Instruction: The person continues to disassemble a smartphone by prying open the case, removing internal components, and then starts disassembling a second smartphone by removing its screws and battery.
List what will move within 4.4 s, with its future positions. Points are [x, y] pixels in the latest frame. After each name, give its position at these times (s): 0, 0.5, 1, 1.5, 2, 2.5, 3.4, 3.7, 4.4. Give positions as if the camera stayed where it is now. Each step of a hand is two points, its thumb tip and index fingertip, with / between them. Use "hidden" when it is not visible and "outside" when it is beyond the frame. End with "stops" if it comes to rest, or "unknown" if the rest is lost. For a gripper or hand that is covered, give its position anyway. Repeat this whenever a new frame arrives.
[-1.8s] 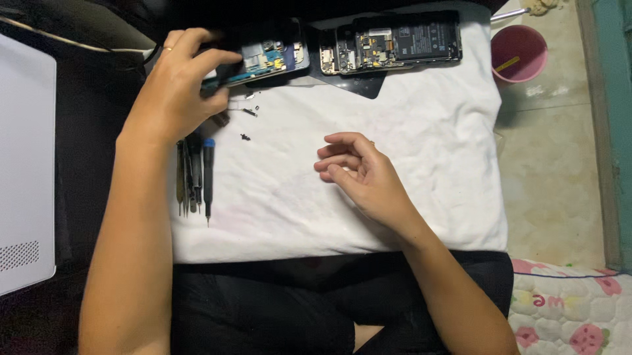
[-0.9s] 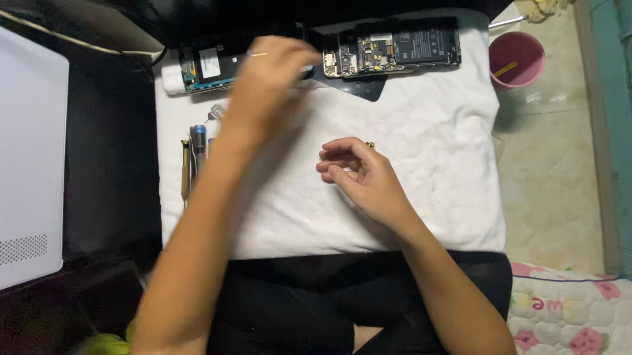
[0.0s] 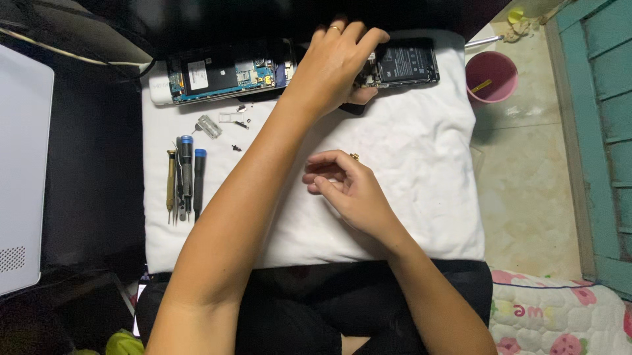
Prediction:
opened smartphone with black battery: [383, 64] [362, 106] [318, 189] [314, 186] [318, 186] stops
gold precision screwdriver: [171, 185] [171, 185] hidden hidden hidden hidden [155, 174] [115, 142] [216, 118]
left hand: [370, 97]/[383, 43] [336, 140]/[347, 80] [310, 221]/[315, 173] [179, 156]/[182, 145] [159, 156]/[157, 157] [178, 168]/[176, 172] [144, 160]/[143, 164] [90, 136]/[97, 135] [223, 126]/[212, 120]
right hand: [317, 183]/[311, 170] [325, 208]/[320, 212] [327, 225]/[316, 166] [330, 220]/[313, 165] [329, 221]/[315, 167] stops

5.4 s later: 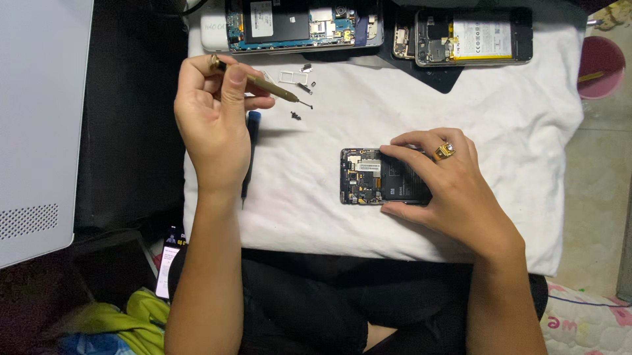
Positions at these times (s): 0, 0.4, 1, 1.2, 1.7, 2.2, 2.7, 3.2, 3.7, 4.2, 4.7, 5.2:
gold precision screwdriver: [259, 83] [254, 83] [237, 83] [214, 71] [244, 77] [226, 75] [288, 98] [324, 105] [330, 110] [334, 111] [356, 129] [351, 129]
tiny black screw: [312, 107] [307, 110] [293, 108] [276, 90] [280, 100] [284, 110] stops
left hand: [237, 70]/[234, 70] [228, 68]/[235, 65] [206, 69]/[219, 75] [222, 67]/[209, 58] [262, 84]/[253, 79] [243, 76]/[228, 70] [308, 110]/[299, 99] [337, 130]/[320, 74] [342, 135]/[329, 83] [344, 135]/[332, 85] [350, 148]/[370, 112] [351, 141]/[363, 108]
right hand: [386, 214]/[384, 154] [386, 213]/[385, 155] [386, 213]/[384, 155] [386, 213]/[384, 155] [386, 213]/[385, 155] [387, 209]/[390, 145] [397, 211]/[401, 146] [397, 211]/[399, 149] stops

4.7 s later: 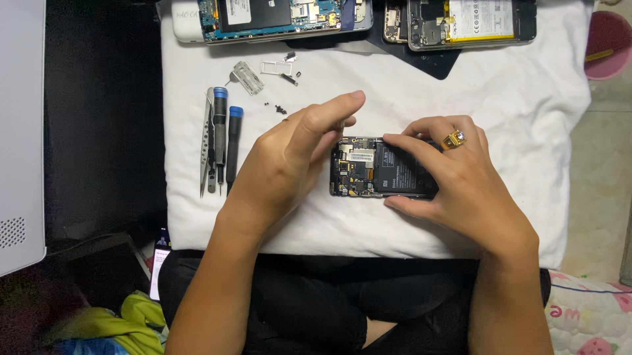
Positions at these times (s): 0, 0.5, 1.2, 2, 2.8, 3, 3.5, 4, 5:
gold precision screwdriver: [343, 123] [338, 123] [334, 118] [335, 117] [336, 117] [335, 117] [258, 90] [236, 82] [325, 125]
left hand: [337, 144]/[356, 104] [339, 135]/[348, 101] [341, 129]/[343, 93] [339, 129]/[343, 89] [342, 139]/[345, 87] [337, 140]/[345, 85] [273, 106]/[264, 87] [250, 102]/[240, 92] [333, 154]/[330, 95]

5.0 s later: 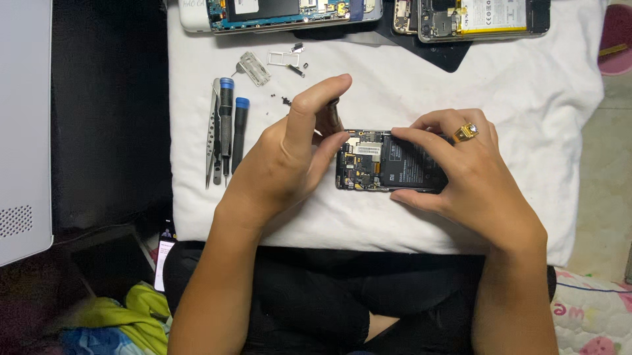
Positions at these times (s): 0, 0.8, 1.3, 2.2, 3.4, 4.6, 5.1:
gold precision screwdriver: [335, 117] [345, 131] [344, 140] [345, 135] [345, 128] [238, 69] [341, 129]
left hand: [341, 147]/[341, 86] [342, 154]/[362, 106] [348, 148]/[363, 114] [345, 146]/[365, 111] [343, 149]/[359, 98] [255, 87]/[239, 77] [348, 156]/[347, 101]

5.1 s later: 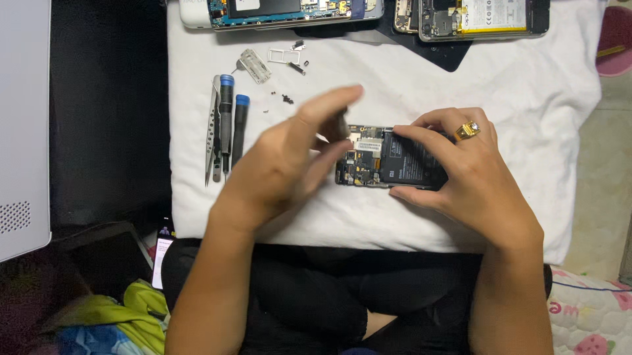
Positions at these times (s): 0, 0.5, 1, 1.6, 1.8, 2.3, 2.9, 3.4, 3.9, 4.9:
gold precision screwdriver: [342, 126] [347, 128] hidden hidden hidden [351, 144] [349, 142] [347, 141] [349, 141] [230, 68]
left hand: [348, 153]/[348, 99] [350, 151]/[357, 102] [352, 157]/[382, 133] [352, 151]/[382, 128] [358, 151]/[377, 123] [351, 148]/[377, 119] [350, 149]/[376, 120] [358, 150]/[370, 115] [350, 150]/[375, 115] [248, 82]/[233, 72]

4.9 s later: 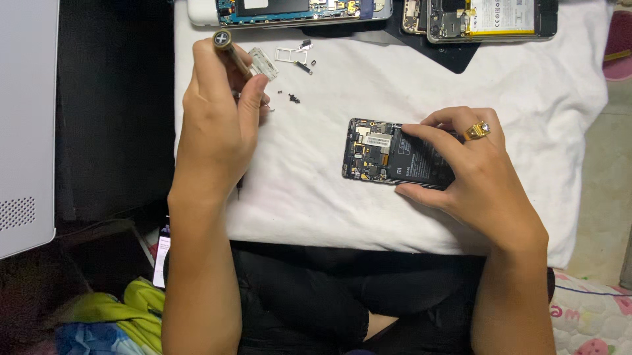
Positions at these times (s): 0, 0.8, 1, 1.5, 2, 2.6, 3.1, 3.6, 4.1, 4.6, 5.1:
gold precision screwdriver: [240, 66] [341, 117] hidden hidden hidden hidden hidden hidden hidden hidden hidden
left hand: [257, 80]/[242, 70] [346, 155]/[341, 91] [363, 166]/[375, 123] [358, 167]/[366, 119] [351, 178]/[388, 166] [355, 177]/[380, 164] [357, 174]/[381, 165] [355, 170]/[371, 160] [359, 179]/[385, 169] [373, 175]/[385, 162] [366, 167]/[385, 151]

